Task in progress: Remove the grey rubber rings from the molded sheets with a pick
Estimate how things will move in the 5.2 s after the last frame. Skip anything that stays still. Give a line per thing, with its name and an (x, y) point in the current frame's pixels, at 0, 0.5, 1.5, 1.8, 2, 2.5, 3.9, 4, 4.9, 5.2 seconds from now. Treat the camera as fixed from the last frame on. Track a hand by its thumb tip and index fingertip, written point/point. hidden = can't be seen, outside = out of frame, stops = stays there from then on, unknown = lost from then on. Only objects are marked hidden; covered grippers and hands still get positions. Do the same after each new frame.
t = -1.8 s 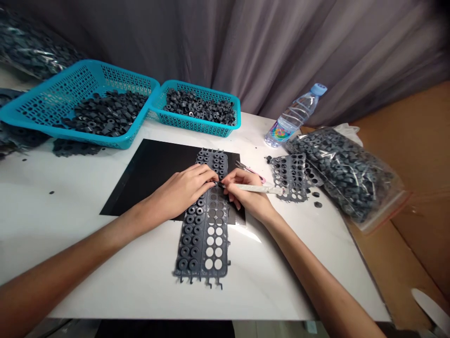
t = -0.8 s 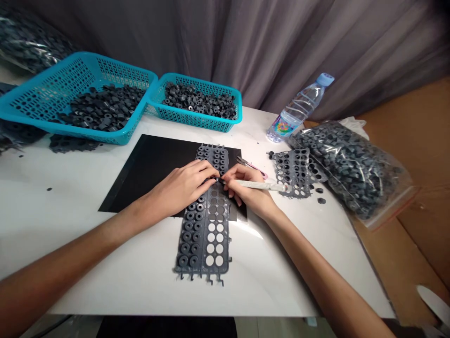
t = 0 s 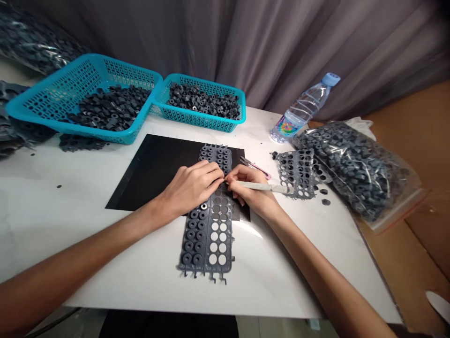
left hand: (222, 179)/(221, 179) (218, 176)/(221, 178) (217, 182)/(221, 177) (217, 182)/(220, 178) (217, 180)/(221, 177) (217, 180)/(220, 176) (218, 181)/(220, 177) (218, 181)/(220, 177) (219, 182)/(221, 176) (212, 178)/(223, 179)

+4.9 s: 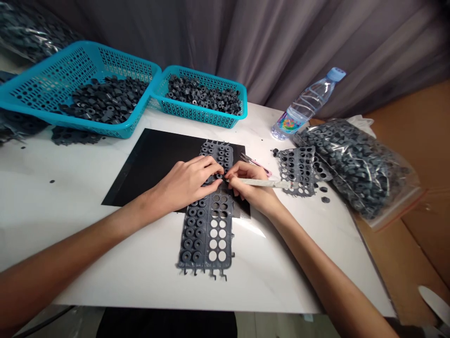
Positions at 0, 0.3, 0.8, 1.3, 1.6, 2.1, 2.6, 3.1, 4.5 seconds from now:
white pen-shaped pick: (261, 182) (260, 188) (264, 184) (270, 181) (268, 185) (264, 187) (242, 191) stops
grey rubber ring: (222, 177) (225, 177) (217, 156) (226, 167) (231, 174) (234, 176) (237, 173) (236, 170) (228, 156)
left hand: (219, 179)/(221, 172) (212, 175)/(223, 176) (220, 155)/(217, 155) (224, 163)/(233, 163) (228, 169)/(240, 170) (231, 173)/(241, 172) (235, 177)/(239, 171) (232, 173)/(237, 166) (229, 166)/(228, 149)
right hand: (229, 180)/(228, 179) (228, 180)/(231, 184) (231, 179)/(231, 180) (238, 167)/(235, 169) (235, 166)/(231, 170) (237, 168)/(232, 167) (257, 163)/(258, 150) (265, 157)/(262, 164) (250, 174)/(234, 157)

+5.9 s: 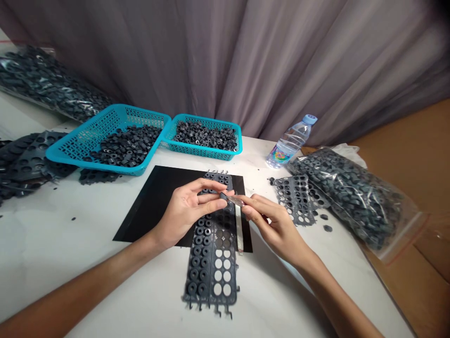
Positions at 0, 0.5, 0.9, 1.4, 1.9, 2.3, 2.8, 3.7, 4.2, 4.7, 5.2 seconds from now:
left hand: (226, 204)/(225, 188) (226, 202)/(224, 188) (226, 203)/(223, 188) (227, 202)/(223, 188) (227, 203)/(224, 188) (226, 202)/(222, 189) (223, 201)/(219, 189) (227, 204)/(217, 189) (227, 205)/(216, 192) (229, 206)/(216, 200) (228, 206)/(215, 200)

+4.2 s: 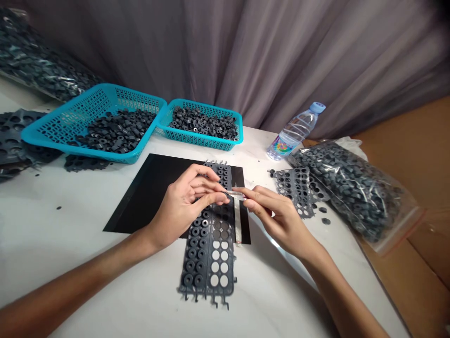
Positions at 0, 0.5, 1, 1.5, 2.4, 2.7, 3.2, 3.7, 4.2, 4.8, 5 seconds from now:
white pen-shaped pick: (238, 216) (238, 216) (238, 216) (238, 216) (238, 216) (238, 216) (238, 216) (238, 216) (238, 216) (245, 215) (255, 216)
pink thread snips: (245, 197) (244, 198) (242, 197) (242, 197) (260, 183) stops
grey rubber ring: (226, 194) (226, 195) (225, 194) (225, 194) (224, 190) (191, 155) (102, 119) (125, 136) hidden hidden hidden
left hand: (227, 196)/(215, 182) (229, 197)/(214, 190) (228, 197)/(214, 190) (226, 195)/(214, 188) (226, 196)/(223, 186) (194, 159)/(191, 155) (108, 120)/(102, 120) (130, 137)/(125, 135) (119, 123)/(122, 124) (223, 205)/(234, 188) (222, 204)/(233, 188)
right hand: (248, 202)/(232, 192) (248, 205)/(232, 190) (246, 204)/(231, 190) (246, 204)/(233, 192) (258, 183)/(254, 180) (257, 184)/(253, 178) (258, 185)/(255, 176) (258, 185)/(255, 176) (256, 186)/(254, 174) (244, 196)/(242, 179) (249, 197)/(242, 177)

